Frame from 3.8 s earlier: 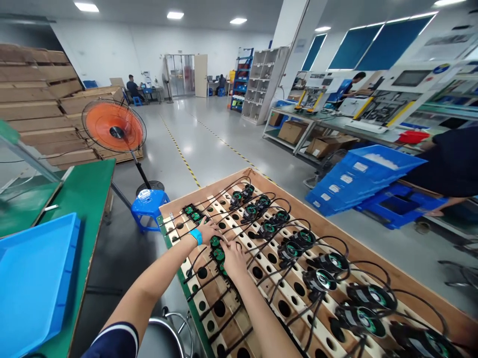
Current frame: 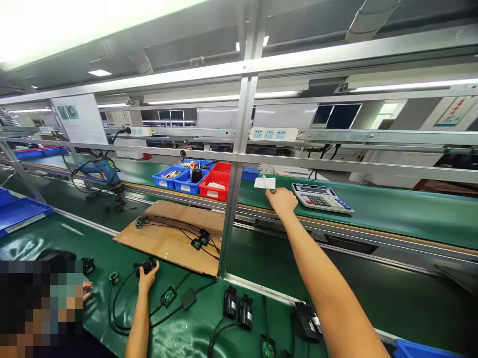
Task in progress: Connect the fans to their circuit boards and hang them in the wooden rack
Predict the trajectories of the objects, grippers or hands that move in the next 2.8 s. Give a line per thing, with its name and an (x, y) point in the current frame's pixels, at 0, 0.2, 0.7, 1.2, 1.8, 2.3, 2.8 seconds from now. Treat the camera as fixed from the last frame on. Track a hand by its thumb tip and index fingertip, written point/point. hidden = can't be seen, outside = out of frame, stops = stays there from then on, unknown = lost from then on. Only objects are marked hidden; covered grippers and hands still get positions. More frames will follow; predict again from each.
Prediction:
small white paper slip: (264, 183) (264, 194) (266, 198) (264, 199) (263, 200) (265, 199) (269, 201)
pale green pen: hidden (265, 194) (271, 196) (273, 191) (275, 192) (288, 195) (291, 210)
left hand: (164, 269)/(176, 264) (231, 274)/(245, 253) (274, 215)/(271, 204) (277, 216)/(274, 203) (280, 216)/(273, 205) (276, 215)/(272, 203) (263, 203)/(260, 196)
right hand: (268, 192)/(274, 196) (269, 202)/(274, 208) (283, 201)/(287, 205) (264, 194)/(264, 197) (263, 196)/(264, 200) (270, 192)/(272, 196) (274, 203)/(273, 203)

